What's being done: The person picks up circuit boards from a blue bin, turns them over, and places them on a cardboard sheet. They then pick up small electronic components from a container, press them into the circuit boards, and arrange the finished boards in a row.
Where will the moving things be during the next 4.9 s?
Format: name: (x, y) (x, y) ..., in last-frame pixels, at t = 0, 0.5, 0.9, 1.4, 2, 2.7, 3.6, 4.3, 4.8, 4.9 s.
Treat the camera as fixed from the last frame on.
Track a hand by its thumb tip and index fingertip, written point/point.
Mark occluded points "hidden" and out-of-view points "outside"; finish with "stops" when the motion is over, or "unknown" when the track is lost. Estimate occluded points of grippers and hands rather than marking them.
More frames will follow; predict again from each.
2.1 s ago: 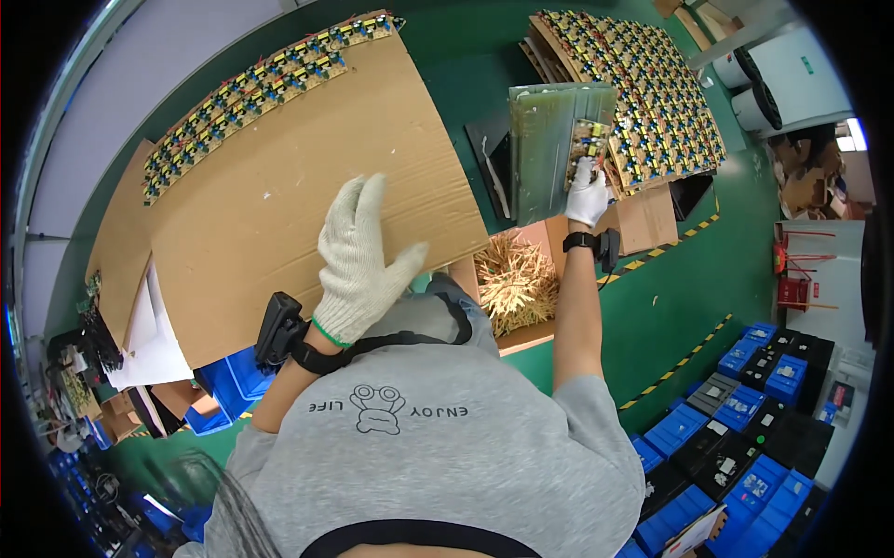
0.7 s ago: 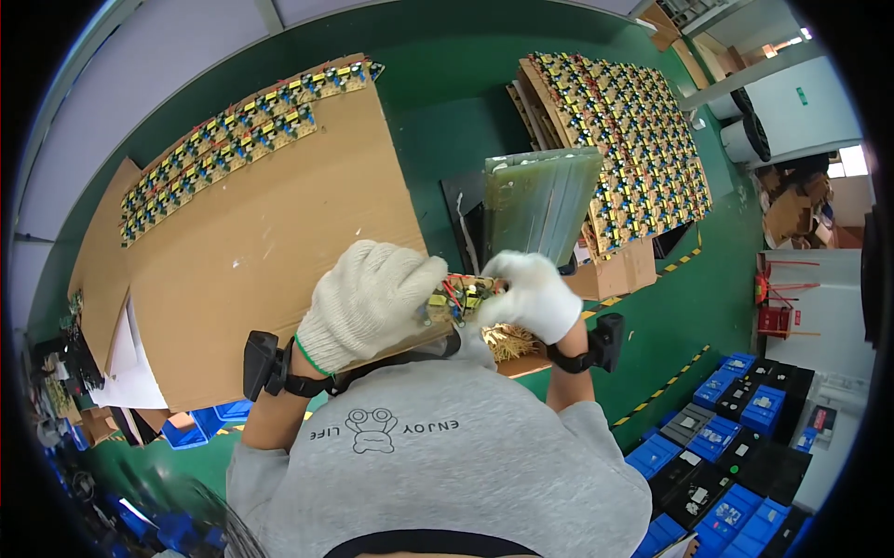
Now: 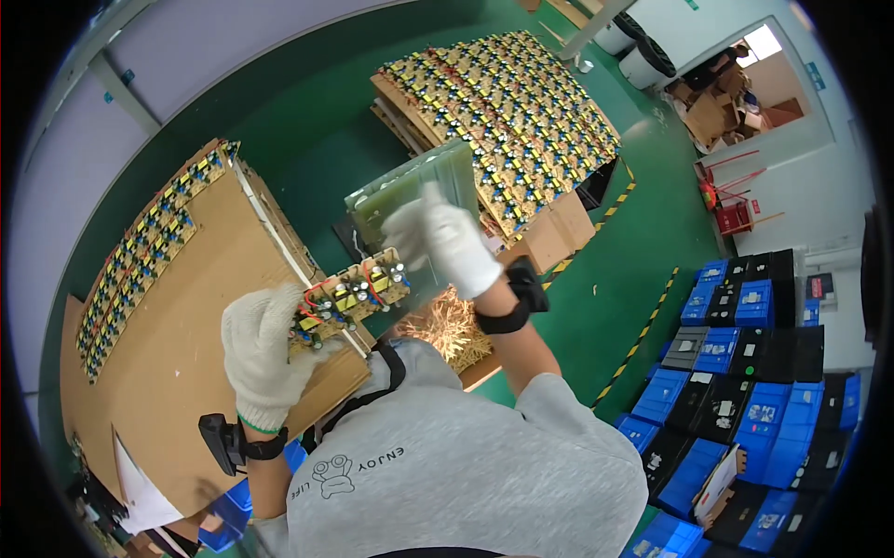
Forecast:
yellow circuit board strip: (349, 296) (286, 327) (236, 328) (240, 325) (233, 326) (238, 338) (238, 337) (231, 333) (228, 353) (233, 370)
small yellow circuit board: hidden hidden (240, 219) (225, 193) (191, 219) stops
small yellow circuit board: hidden hidden hidden hidden hidden (249, 271) (236, 182) (212, 199) stops
left hand: (318, 347)/(290, 293) (292, 341)/(264, 302) (259, 344)/(224, 321) (266, 342)/(229, 318) (258, 337)/(223, 320) (261, 335)/(229, 318) (263, 333)/(229, 314) (256, 324)/(217, 306) (263, 343)/(184, 322) (261, 355)/(192, 332)
right hand: (419, 201)/(391, 235) (280, 264)/(290, 267) (219, 227)/(239, 201) (233, 219)/(224, 184) (204, 234)/(212, 219) (250, 286)/(237, 239) (238, 203)/(230, 169) (248, 421)/(261, 371) (188, 279)/(200, 282) (192, 323)/(207, 330)

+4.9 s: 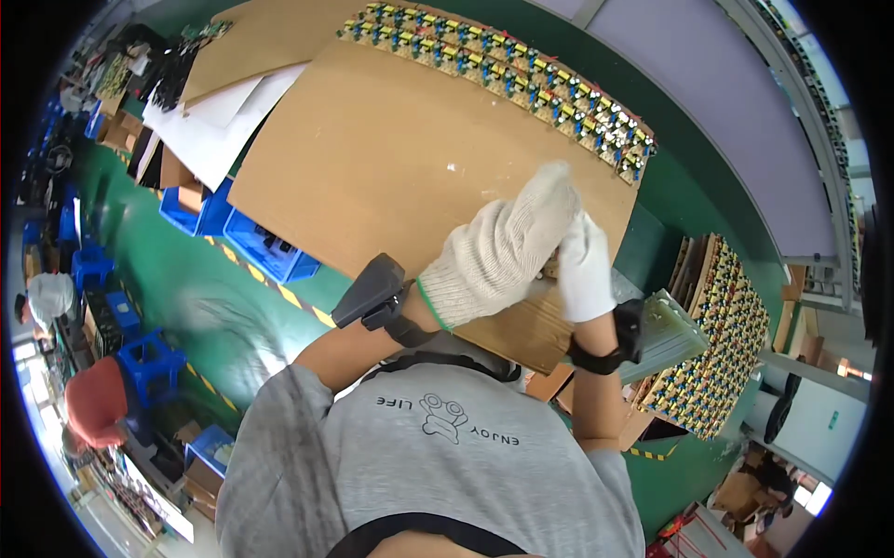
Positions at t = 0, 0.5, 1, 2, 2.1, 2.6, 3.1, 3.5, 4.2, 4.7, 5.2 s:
yellow circuit board strip: (549, 265) (424, 180) (315, 94) (339, 64) (337, 62) (350, 55) (335, 53) stops
small yellow circuit board: hidden hidden (347, 102) (343, 62) (342, 61) (356, 50) stops
yellow circuit board strip: hidden hidden hidden hidden hidden hidden hidden hidden (639, 389) (667, 387) (636, 367)
left hand: (541, 273)/(553, 198) (414, 197)/(415, 141) (327, 119)/(320, 72) (338, 89)/(327, 69) (335, 82)/(326, 62) (343, 73)/(342, 48) (333, 76)/(322, 45) (327, 148)/(330, 113) (484, 252)/(476, 242) (539, 273)/(529, 263) (541, 271)/(529, 266)
right hand: (571, 202)/(547, 208) (446, 126)/(436, 160) (383, 72)/(384, 92) (348, 94)/(372, 66) (346, 90)/(373, 64) (358, 76)/(387, 55) (364, 113)/(391, 84) (370, 218)/(399, 202) (653, 368)/(666, 385) (646, 368)/(649, 383) (623, 350)/(629, 364)

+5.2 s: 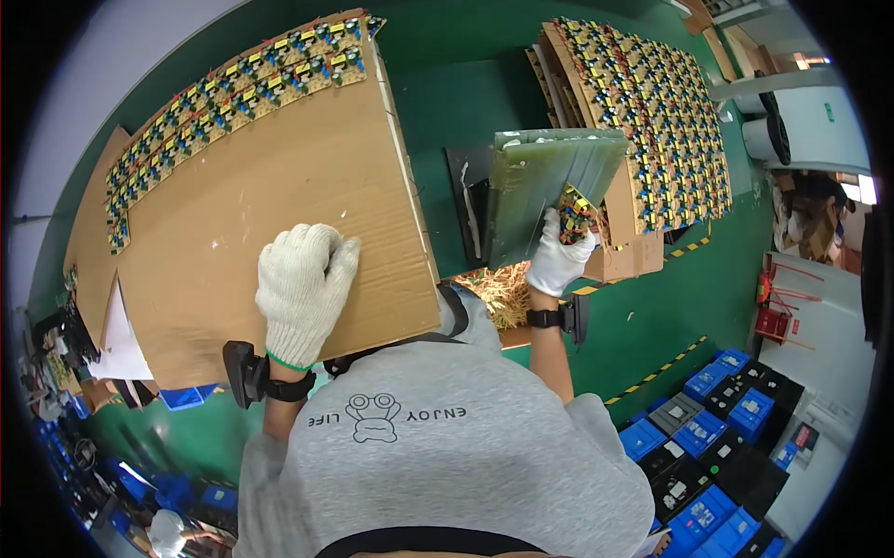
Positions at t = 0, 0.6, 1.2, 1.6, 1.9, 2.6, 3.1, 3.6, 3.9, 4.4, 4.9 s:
yellow circuit board strip: (577, 216) (583, 204) (581, 198) (512, 219) (381, 271) (204, 308) (172, 306) (156, 290) (167, 294) (180, 313) (188, 310)
left hand: (351, 246)/(334, 255) (352, 244)/(334, 255) (353, 253)/(337, 256) (365, 272)/(340, 201) (355, 312)/(338, 250) (182, 317)/(165, 307) (178, 330)/(132, 294) (167, 309)/(131, 281) (181, 321)/(138, 287) (193, 329)/(163, 299) (201, 328)/(169, 295)
right hand: (548, 211)/(569, 217) (557, 200)/(579, 212) (576, 196)/(581, 206) (496, 250)/(522, 220) (387, 301)/(408, 239) (231, 326)/(225, 279) (196, 333)/(167, 262) (153, 221)/(177, 231) (150, 247)/(170, 258) (168, 223)/(187, 207) (193, 247)/(179, 211)

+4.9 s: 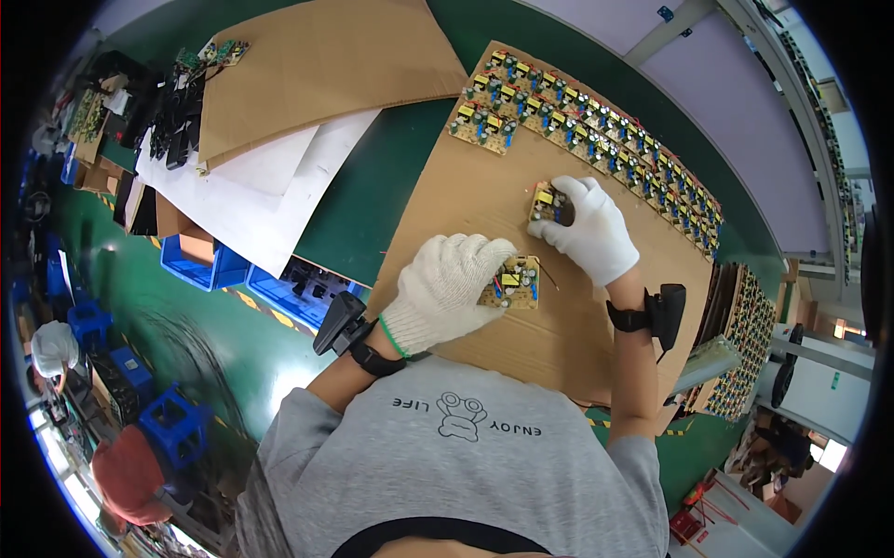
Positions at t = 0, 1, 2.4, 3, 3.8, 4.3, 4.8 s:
yellow circuit board strip: (511, 283) (510, 279) (512, 277) (506, 263) (534, 262) stops
small yellow circuit board: (550, 205) (523, 143) stops
small yellow circuit board: hidden hidden (571, 217) (552, 161) stops
left hand: (492, 304)/(508, 253) (494, 300)/(506, 249) (522, 293)/(523, 248) (518, 287)/(502, 198) (533, 268)/(542, 200) (529, 272)/(536, 234) (535, 299)/(542, 234)
right hand: (539, 229)/(555, 189) (511, 159)/(531, 126) (557, 233)/(582, 186) (537, 172)/(569, 150) (553, 215)/(542, 241) (559, 217)/(546, 234) (580, 206)/(599, 190)

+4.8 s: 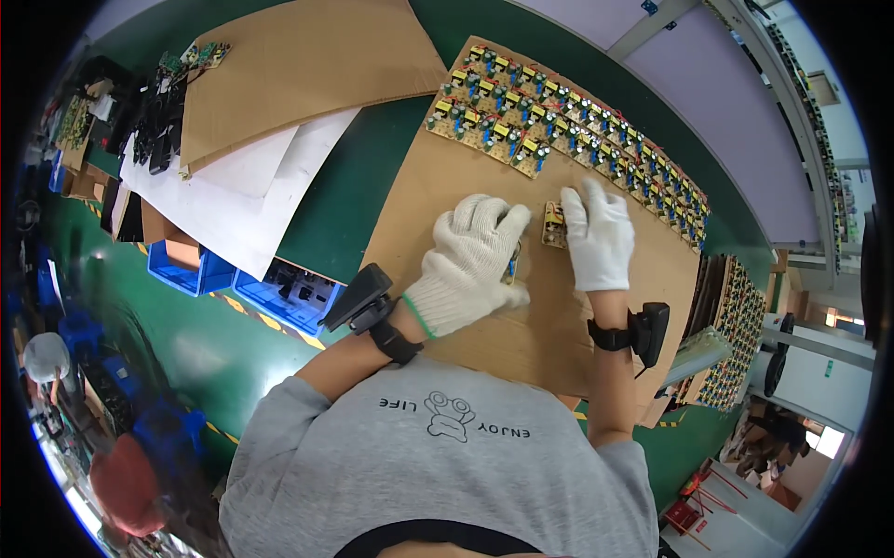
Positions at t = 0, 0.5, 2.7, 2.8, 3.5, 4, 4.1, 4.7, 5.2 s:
yellow circuit board strip: (513, 262) (495, 261) (572, 178) stops
small yellow circuit board: (557, 225) (566, 183) (550, 165) stops
left hand: (518, 296)/(524, 230) (496, 293)/(500, 233) (436, 193)/(386, 127) (442, 202)/(392, 135) (630, 340)/(655, 293) (636, 338)/(657, 303) stops
right hand: (563, 201)/(582, 185) (548, 203)/(576, 173) (702, 351)/(716, 357) (707, 365)/(717, 373) (685, 357)/(683, 375) (666, 373)/(674, 371) (665, 368)/(669, 367) (681, 359)/(682, 362) (690, 360)/(685, 358)

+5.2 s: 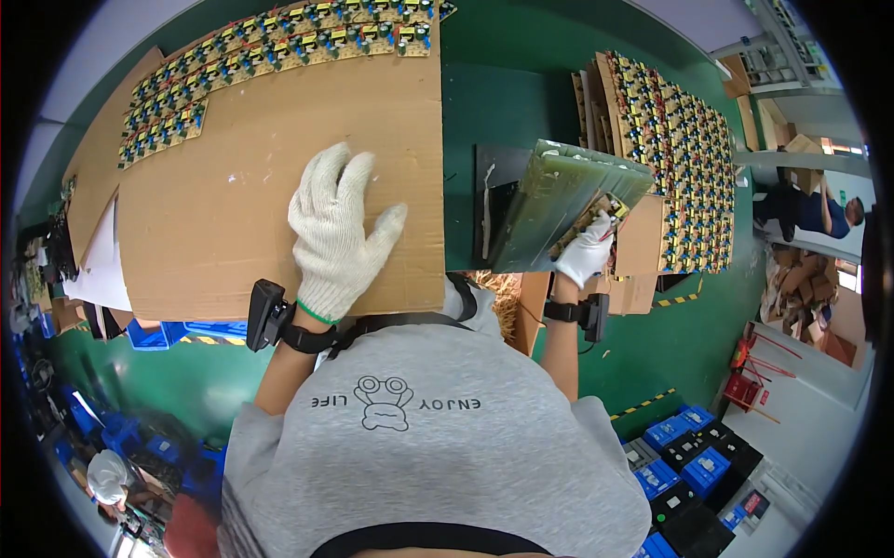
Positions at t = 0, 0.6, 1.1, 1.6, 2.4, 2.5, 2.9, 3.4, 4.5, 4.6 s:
yellow circuit board strip: (596, 219) (487, 255) (416, 226) (276, 228) (190, 197) (172, 213) (179, 213) (176, 185) (229, 181) (238, 181)
small yellow circuit board: hidden hidden hidden (381, 199) (264, 147) (264, 161) (259, 156) (233, 105) (199, 113) (199, 113)
left hand: (392, 212)/(368, 162) (458, 285)/(470, 187) (362, 234)/(367, 186) (293, 247)/(262, 221) (201, 202)/(190, 179) (192, 215)/(165, 188) (203, 214)/(171, 188) (174, 175)/(196, 162) (245, 213)/(187, 145) (248, 209)/(186, 146)
right hand: (600, 211)/(602, 211) (465, 286)/(509, 227) (494, 158)/(475, 154) (360, 211)/(408, 121) (295, 170)/(282, 121) (290, 185)/(284, 131) (289, 174)/(275, 131) (249, 122)/(252, 83) (204, 119)/(222, 150) (222, 118)/(240, 155)

